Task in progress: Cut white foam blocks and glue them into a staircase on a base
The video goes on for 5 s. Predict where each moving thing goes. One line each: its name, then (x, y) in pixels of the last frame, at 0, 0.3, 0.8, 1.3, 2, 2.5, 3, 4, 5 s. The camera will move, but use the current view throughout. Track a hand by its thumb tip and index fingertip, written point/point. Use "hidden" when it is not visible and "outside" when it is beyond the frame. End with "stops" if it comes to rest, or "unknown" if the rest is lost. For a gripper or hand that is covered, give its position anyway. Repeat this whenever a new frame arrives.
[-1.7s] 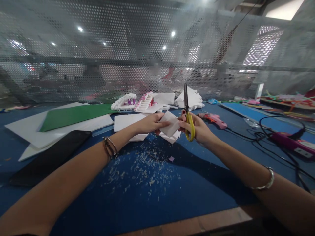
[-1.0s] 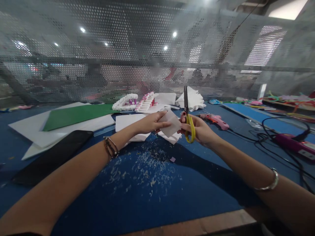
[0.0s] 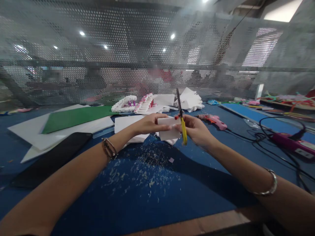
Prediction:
yellow and red handled scissors: (182, 122) (187, 119) (189, 118) (187, 118) (186, 120) (187, 122) (190, 122) (189, 121) (180, 134)
stack of white foam squares: (168, 128) (173, 122) (174, 121) (173, 122) (170, 121) (169, 119) (173, 117) (169, 112) (156, 100)
left hand: (171, 130)/(170, 128) (177, 128)/(170, 133) (182, 132)/(177, 118) (178, 133)/(178, 126) (175, 126)/(172, 128) (175, 120)/(173, 124) (178, 121)/(172, 115) (173, 113)/(168, 120) (158, 95)/(158, 103)
right hand: (172, 128)/(176, 124) (176, 123)/(181, 121) (181, 118)/(180, 122) (179, 119)/(178, 123) (177, 124)/(179, 125) (173, 129)/(177, 124) (176, 125)/(178, 121) (178, 122)/(180, 129) (167, 144)/(168, 136)

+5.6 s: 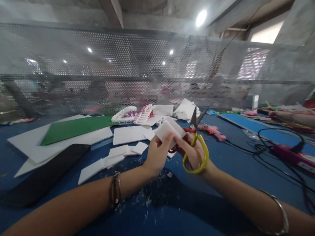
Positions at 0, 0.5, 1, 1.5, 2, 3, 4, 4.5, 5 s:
yellow and red handled scissors: (195, 140) (194, 134) (185, 141) (190, 142) (191, 141) (189, 139) (194, 133) (184, 144) (181, 147)
stack of white foam squares: (170, 132) (173, 138) (163, 120) (165, 121) (167, 124) (163, 126) (170, 135) (156, 114) (160, 118)
left hand: (176, 130)/(173, 137) (178, 141)/(179, 148) (169, 122)/(170, 127) (175, 124)/(174, 129) (176, 127)/(176, 130) (170, 128)/(171, 131) (172, 140)/(168, 145) (163, 122)/(164, 130) (167, 125)/(168, 134)
right hand: (174, 136)/(174, 138) (177, 137)/(175, 139) (174, 141)/(176, 145) (176, 139)/(179, 147) (177, 138)/(181, 145) (180, 131)/(187, 149) (173, 139)/(185, 137) (173, 146)/(177, 144) (171, 153)/(174, 152)

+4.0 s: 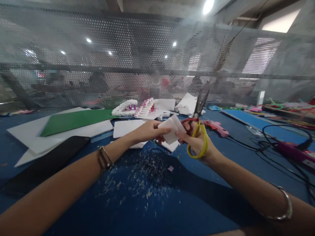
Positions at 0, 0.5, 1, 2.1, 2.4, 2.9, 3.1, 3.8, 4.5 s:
yellow and red handled scissors: (197, 128) (187, 138) (182, 141) stops
stack of white foam squares: (172, 129) (158, 107) (162, 111) (162, 112) (163, 114) (166, 118) (166, 118) (168, 122) (169, 126)
left hand: (174, 134)/(169, 140) (165, 115)/(165, 123) (169, 118)/(170, 128) (171, 119)/(170, 128) (174, 124)/(172, 131) (175, 126)/(173, 136) (175, 126)/(174, 135) (177, 130)/(173, 139) (176, 136)/(172, 145)
right hand: (174, 134)/(187, 132) (174, 140)/(179, 139) (173, 147)/(175, 146) (173, 138)/(182, 150) (173, 139)/(177, 147) (176, 134)/(185, 151) (177, 134)/(186, 152) (176, 133)/(185, 150) (180, 131)/(180, 149)

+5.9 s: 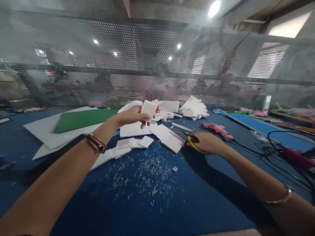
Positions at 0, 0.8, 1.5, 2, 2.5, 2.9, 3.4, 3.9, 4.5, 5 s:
stack of white foam squares: (149, 110) (129, 132) (139, 150) (140, 153) (137, 158) (143, 163) (119, 132) (113, 129) (130, 145) (133, 148)
left hand: (153, 120)/(154, 120) (126, 126)/(137, 135) (149, 149)/(147, 158) (153, 161)/(153, 153) (151, 165)/(151, 150) (152, 171)/(154, 161) (128, 129)/(127, 123) (122, 119)/(118, 120) (137, 133)/(140, 142) (142, 139)/(143, 144)
right hand: (188, 144)/(194, 145) (151, 143)/(149, 130) (146, 158)/(144, 149) (144, 163)/(134, 146) (141, 176)/(132, 149) (160, 143)/(162, 132) (163, 134)/(160, 127) (149, 132)/(146, 132) (134, 158)/(134, 154) (135, 163)/(128, 136)

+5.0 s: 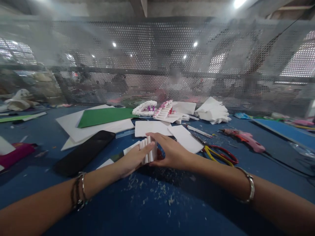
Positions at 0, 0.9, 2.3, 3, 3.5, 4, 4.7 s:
yellow and red handled scissors: (215, 151) (215, 151) (215, 151) (215, 151) (209, 150) (237, 138) (213, 183)
stack of white foam squares: (149, 150) (149, 156) (167, 174) (170, 167) (164, 155) (166, 155) (169, 160)
left hand: (159, 143)/(158, 147) (162, 153)/(158, 150) (170, 189)/(167, 184) (177, 180)/(175, 173) (169, 159)/(169, 155) (168, 159)/(169, 155) (173, 166)/(173, 161)
right hand: (150, 167)/(144, 137) (150, 167)/(140, 146) (176, 184)/(168, 178) (172, 173)/(172, 168) (208, 153)/(215, 156) (218, 145)/(222, 150) (199, 200)/(194, 183)

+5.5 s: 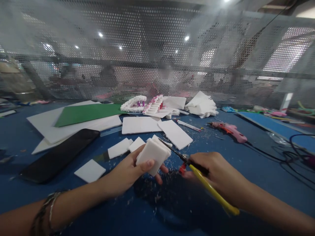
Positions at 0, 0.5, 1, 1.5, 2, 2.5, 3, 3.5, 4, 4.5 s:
yellow and red handled scissors: (197, 174) (196, 177) (201, 155) (199, 180) (198, 178) (212, 141) (196, 156) (208, 154) stops
stack of white foam squares: (154, 155) (159, 165) (155, 158) (157, 164) (156, 162) (156, 175) (110, 127) (116, 130) (111, 122) (114, 124)
small white foam square: (137, 145) (137, 145) (137, 145) (137, 145) (137, 145) (137, 145) (137, 145) (134, 153) hidden hidden
small white foam piece: (119, 148) (119, 148) (119, 148) (119, 148) (119, 148) (119, 148) (119, 148) (119, 148) (111, 152) (116, 151)
left hand: (157, 159)/(160, 155) (165, 172)/(166, 164) (161, 163)/(162, 159) (163, 170)/(163, 166) (162, 166)/(162, 164) (160, 176)/(162, 180) (113, 127)/(114, 125) (125, 128)/(126, 125) (115, 123)/(109, 120) (121, 126)/(117, 121)
right hand: (178, 172)/(198, 179) (178, 190)/(190, 181) (190, 160)/(194, 164) (179, 188)/(189, 183) (177, 174)/(194, 183) (195, 140)/(210, 153) (195, 153)/(203, 159) (142, 157)/(130, 146) (112, 154)/(110, 145) (126, 159)/(119, 151)

